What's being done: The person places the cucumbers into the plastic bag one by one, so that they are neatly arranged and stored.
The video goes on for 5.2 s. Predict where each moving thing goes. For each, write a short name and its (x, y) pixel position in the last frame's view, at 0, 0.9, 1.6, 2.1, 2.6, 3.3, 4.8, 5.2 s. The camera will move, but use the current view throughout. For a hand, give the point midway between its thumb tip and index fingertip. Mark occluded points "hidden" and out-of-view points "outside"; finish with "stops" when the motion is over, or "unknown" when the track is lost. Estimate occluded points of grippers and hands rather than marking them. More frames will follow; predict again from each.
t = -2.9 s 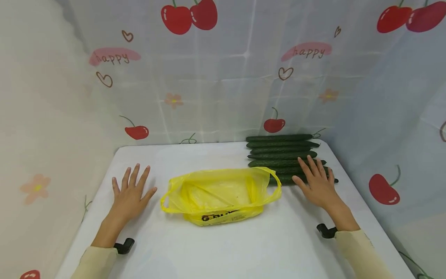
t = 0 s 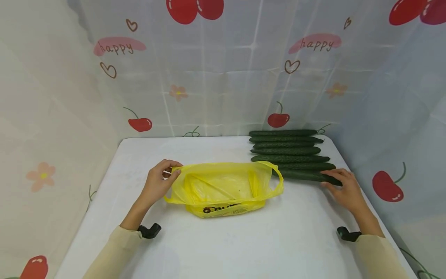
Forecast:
dark green cucumber: (307, 176) (304, 161) (274, 161) (251, 166) (235, 170) (225, 174) stops
right hand: (324, 179) (324, 167) (293, 164) (266, 167) (246, 170) (233, 173) (235, 171) (238, 177)

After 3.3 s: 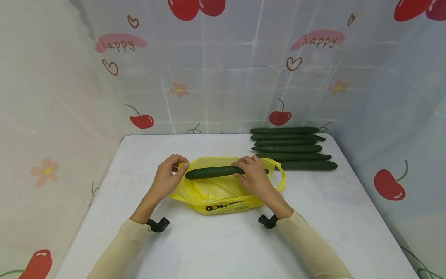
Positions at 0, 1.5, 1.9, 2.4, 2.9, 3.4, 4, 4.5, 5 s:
right hand: (234, 170) (236, 169) (239, 175) (269, 162) (295, 156) (308, 163) (307, 168) stops

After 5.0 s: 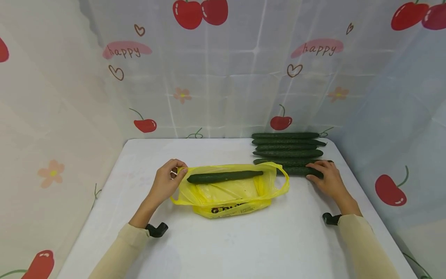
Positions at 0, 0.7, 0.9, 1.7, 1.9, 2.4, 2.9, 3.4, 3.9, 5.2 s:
dark green cucumber: (299, 170) (296, 162) (295, 160) (285, 155) (279, 154) (259, 161) (247, 170) (232, 175) (227, 178) (227, 185)
right hand: (309, 171) (314, 165) (314, 163) (304, 158) (298, 158) (279, 162) (263, 168) (245, 174) (237, 178) (237, 183)

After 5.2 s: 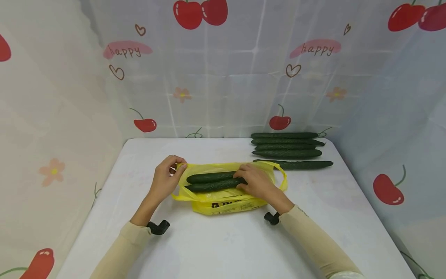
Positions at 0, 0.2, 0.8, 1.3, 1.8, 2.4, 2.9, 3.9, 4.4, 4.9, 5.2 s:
dark green cucumber: (293, 165) (293, 165) (293, 165) (293, 165) (293, 165) (292, 165) (292, 164) (292, 160) (291, 157) (285, 157) (278, 159)
right hand: (237, 182) (238, 180) (252, 178) (256, 180) (279, 159) (302, 163) (301, 165) (303, 162) (303, 159) (297, 159) (292, 161)

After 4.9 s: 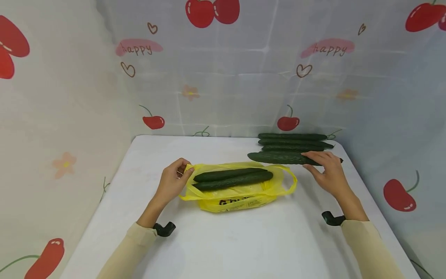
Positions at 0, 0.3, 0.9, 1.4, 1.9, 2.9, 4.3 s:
dark green cucumber: (293, 158) (286, 160) (265, 171) (248, 178) (239, 182) (233, 187) hidden
right hand: (305, 161) (300, 163) (278, 171) (259, 178) (247, 183) (238, 187) (265, 174)

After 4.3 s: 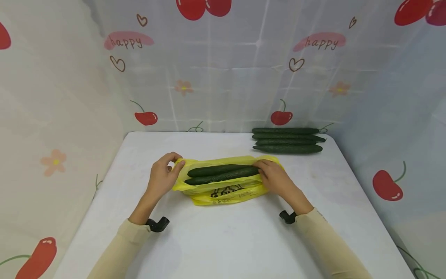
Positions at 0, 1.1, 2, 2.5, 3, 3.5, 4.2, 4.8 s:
dark green cucumber: (287, 149) (287, 149) (287, 149) (289, 150) (289, 152) (290, 153) (290, 150) (288, 135)
right hand: (259, 168) (264, 171) (292, 136) (300, 149) (296, 152) (296, 153) (298, 151) (298, 137)

